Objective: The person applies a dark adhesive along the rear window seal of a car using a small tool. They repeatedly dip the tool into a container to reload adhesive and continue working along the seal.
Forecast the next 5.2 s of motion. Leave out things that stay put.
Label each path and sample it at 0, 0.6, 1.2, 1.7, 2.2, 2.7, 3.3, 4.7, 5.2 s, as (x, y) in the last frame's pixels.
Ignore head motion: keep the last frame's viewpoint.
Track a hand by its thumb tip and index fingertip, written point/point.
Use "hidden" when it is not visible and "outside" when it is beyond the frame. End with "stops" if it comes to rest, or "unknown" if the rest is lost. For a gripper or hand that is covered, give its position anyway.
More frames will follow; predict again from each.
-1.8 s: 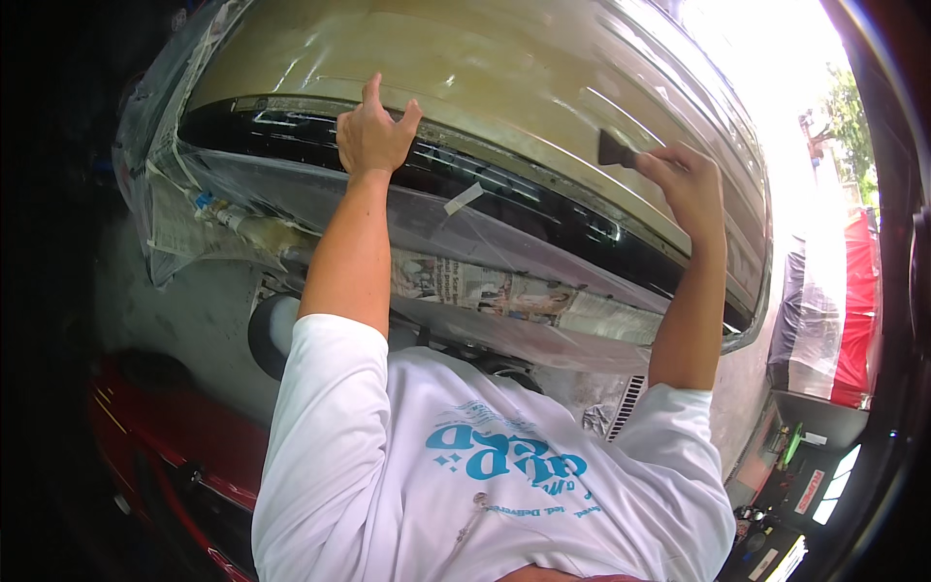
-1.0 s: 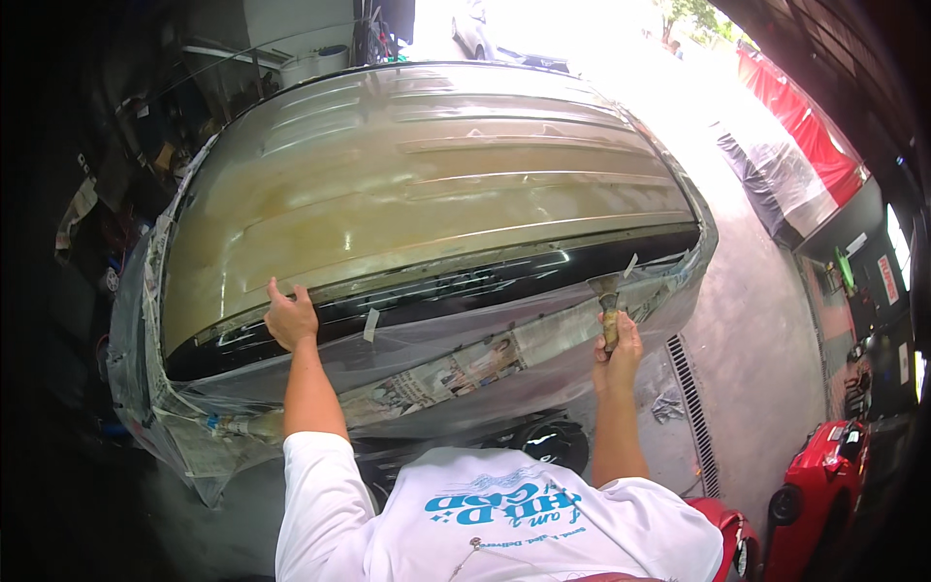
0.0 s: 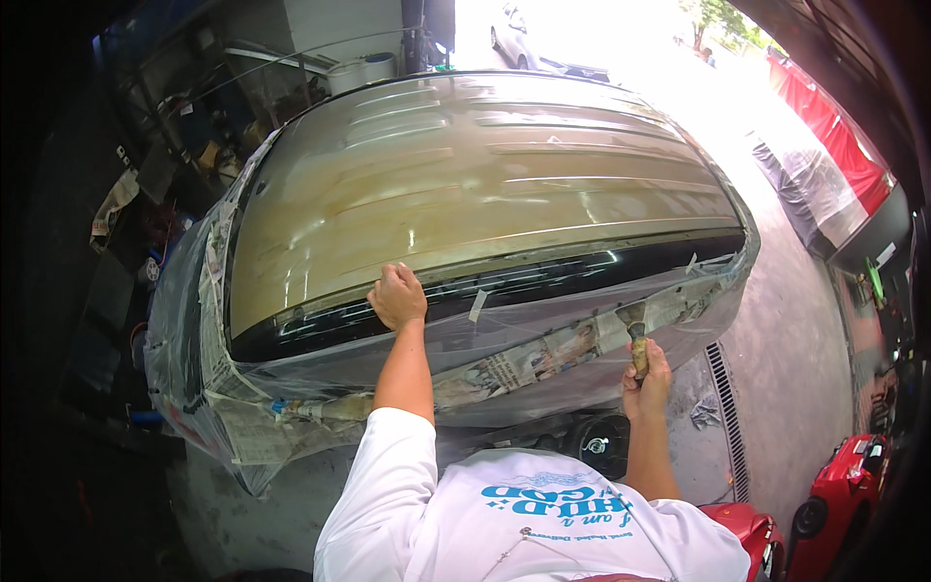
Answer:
putty scraper with yellowish handle: (637, 339) (608, 350) (614, 339) (606, 320) (621, 306) (611, 304) (585, 298) (538, 255) (544, 257)
left hand: (402, 265)/(400, 277) (406, 271)/(405, 281) (403, 272)/(400, 285) (404, 271)/(395, 289) (400, 270)/(389, 292) (397, 273)/(387, 295) (398, 272)/(397, 286) stops
right hand: (655, 343)/(645, 342) (626, 352)/(615, 350) (625, 346)/(620, 346) (617, 324)/(614, 321) (633, 317)/(628, 305) (628, 309)/(616, 302) (604, 304)/(591, 291) (533, 251)/(538, 245) (547, 258)/(548, 252)

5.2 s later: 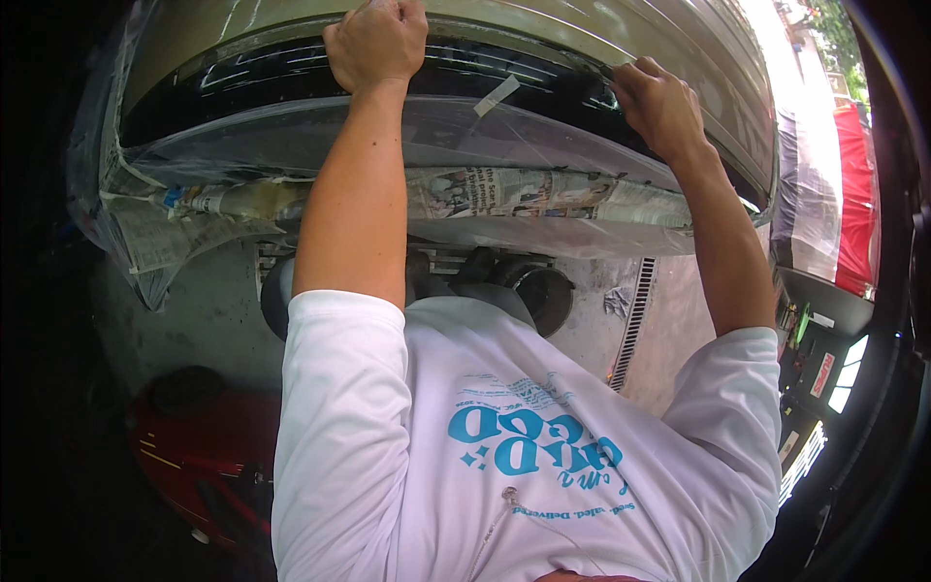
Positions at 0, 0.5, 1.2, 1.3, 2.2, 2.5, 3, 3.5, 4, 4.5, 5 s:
putty scraper with yellowish handle: (615, 81) (604, 54) (613, 69) (605, 60) (607, 60) (607, 80) (612, 82) (602, 75) (605, 71) (598, 55) (598, 71)
left hand: (406, 3)/(389, 29) (411, 4)/(394, 21) (419, 2)/(394, 16) (417, 2)/(390, 17) outside/(395, 16) outside/(393, 11) outside/(393, 14) outside/(395, 17) stops
right hand: (620, 85)/(622, 80) (613, 52)/(615, 46) (607, 62)/(612, 58) (610, 58)/(615, 54) (611, 58)/(614, 50) (610, 84)/(618, 79) (615, 84)/(621, 77) (606, 77)/(617, 73) (610, 77)/(617, 72) (603, 46)/(611, 44) (599, 72)/(612, 72)

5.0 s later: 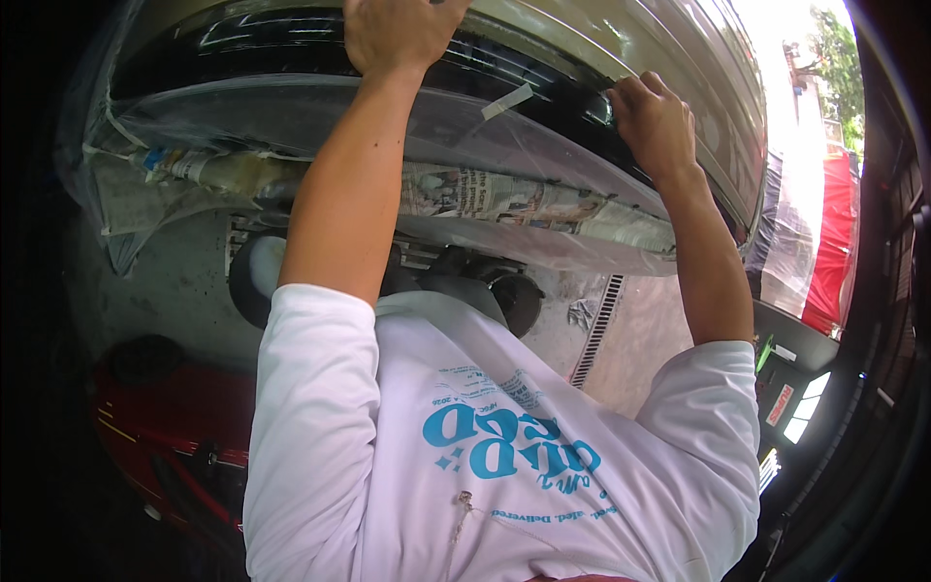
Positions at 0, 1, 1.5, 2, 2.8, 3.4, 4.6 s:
putty scraper with yellowish handle: (611, 92) (608, 75) (618, 94) (614, 81) (613, 77) (626, 103) (615, 83)
right hand: (612, 94)/(625, 95) (613, 78)/(622, 74) (627, 105)/(629, 98) (626, 83)/(626, 76) (626, 75)/(628, 65) (629, 115)/(637, 95) (616, 97)/(620, 66)

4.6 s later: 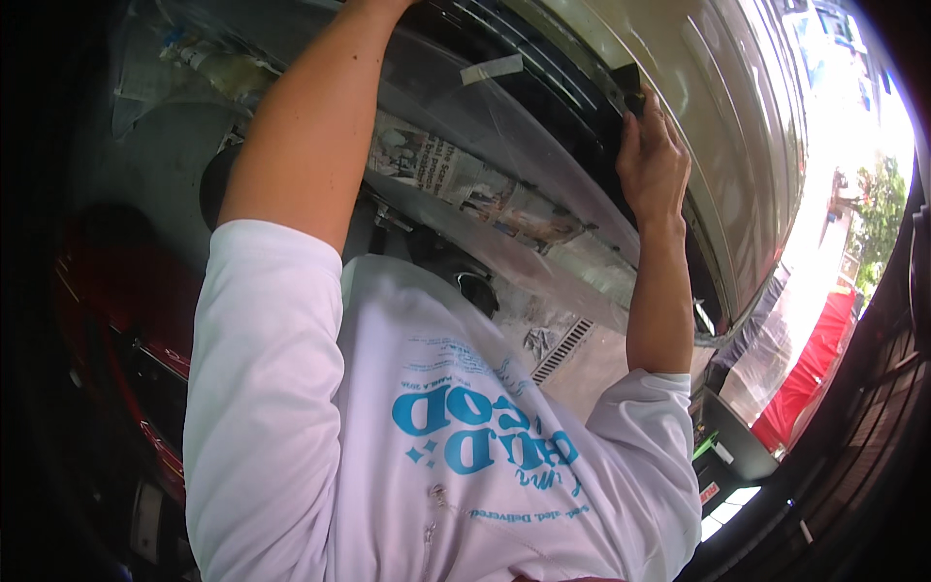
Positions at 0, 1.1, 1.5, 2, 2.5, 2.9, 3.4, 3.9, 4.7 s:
putty scraper with yellowish handle: (636, 99) (632, 92) (630, 85) (633, 96) (646, 110) (638, 93) (636, 88) (639, 93) (659, 116)
right hand: (632, 115)/(648, 83) (615, 93)/(637, 86) (611, 79)/(630, 88) (614, 84)/(630, 95) (627, 101)/(638, 108) (620, 89)/(636, 101) (622, 89)/(637, 106) (626, 93)/(639, 109) (639, 111)/(652, 131)

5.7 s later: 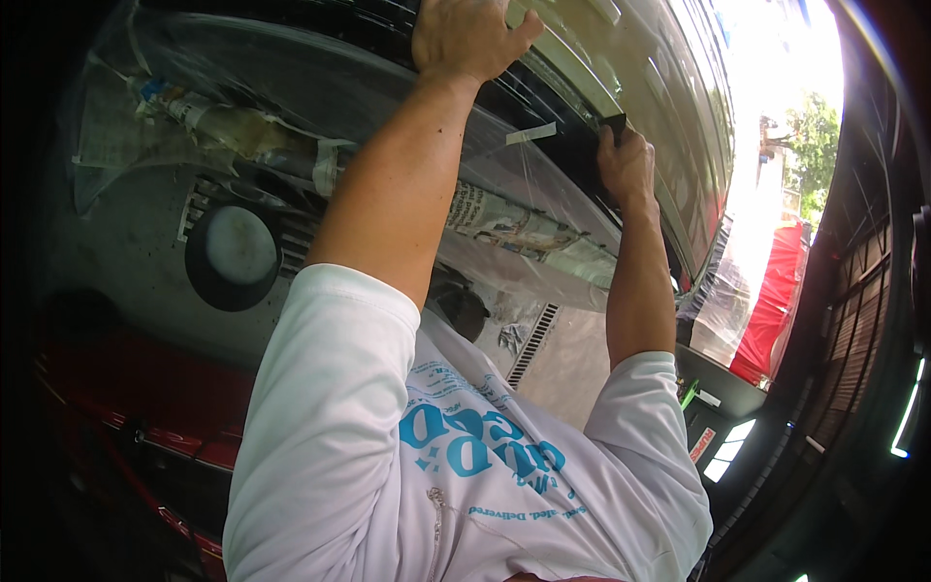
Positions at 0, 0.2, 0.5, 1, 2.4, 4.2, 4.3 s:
putty scraper with yellowish handle: (617, 129) (626, 138) (628, 138) (659, 174) (571, 298) (451, 285) (447, 287)
left hand: (535, 12)/(505, 15) (534, 19)/(495, 21) (536, 19)/(487, 26) (531, 15)/(486, 19) (569, 262)/(554, 259) (207, 273)/(204, 281) (215, 264)/(210, 270)
right hand: (605, 128)/(615, 138) (615, 135)/(624, 150) (616, 138)/(621, 159) (648, 168)/(652, 180) (572, 307)/(586, 293) (445, 292)/(452, 269) (441, 299)/(448, 279)

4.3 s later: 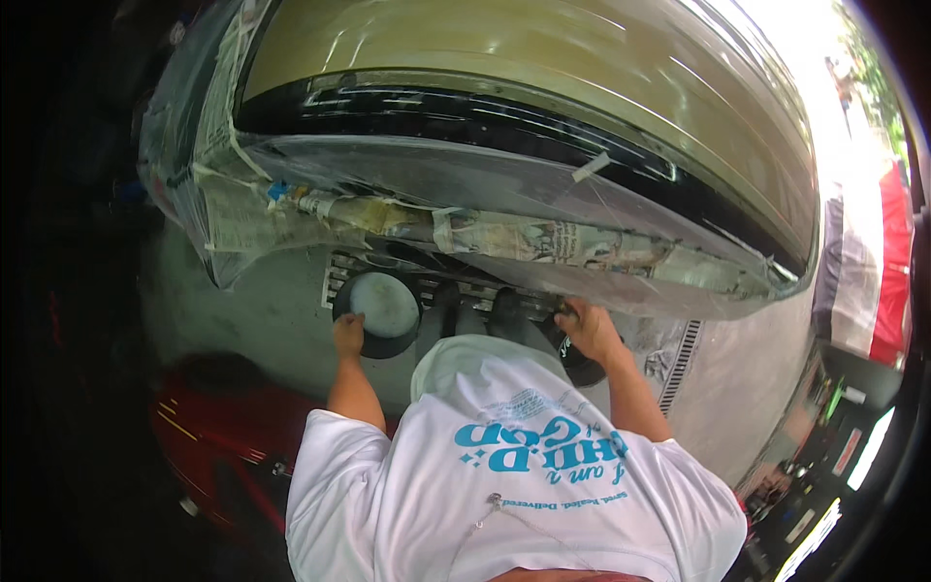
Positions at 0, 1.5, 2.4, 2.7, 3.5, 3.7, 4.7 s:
putty scraper with yellowish handle: (564, 308) (514, 312) (559, 281) (582, 301) (590, 312) (599, 314) (616, 296)
left hand: (362, 317)/(358, 322) (391, 320)/(386, 317) (400, 218)/(392, 198) (597, 173)/(601, 123) (431, 94)/(397, 63) (473, 79)/(453, 49) (491, 85)/(486, 67)
right hand: (560, 320)/(565, 302) (510, 322)/(506, 301) (555, 297)/(559, 267) (576, 315)/(585, 290) (586, 327)/(593, 308) (594, 329)/(609, 307) (612, 311)/(624, 284)

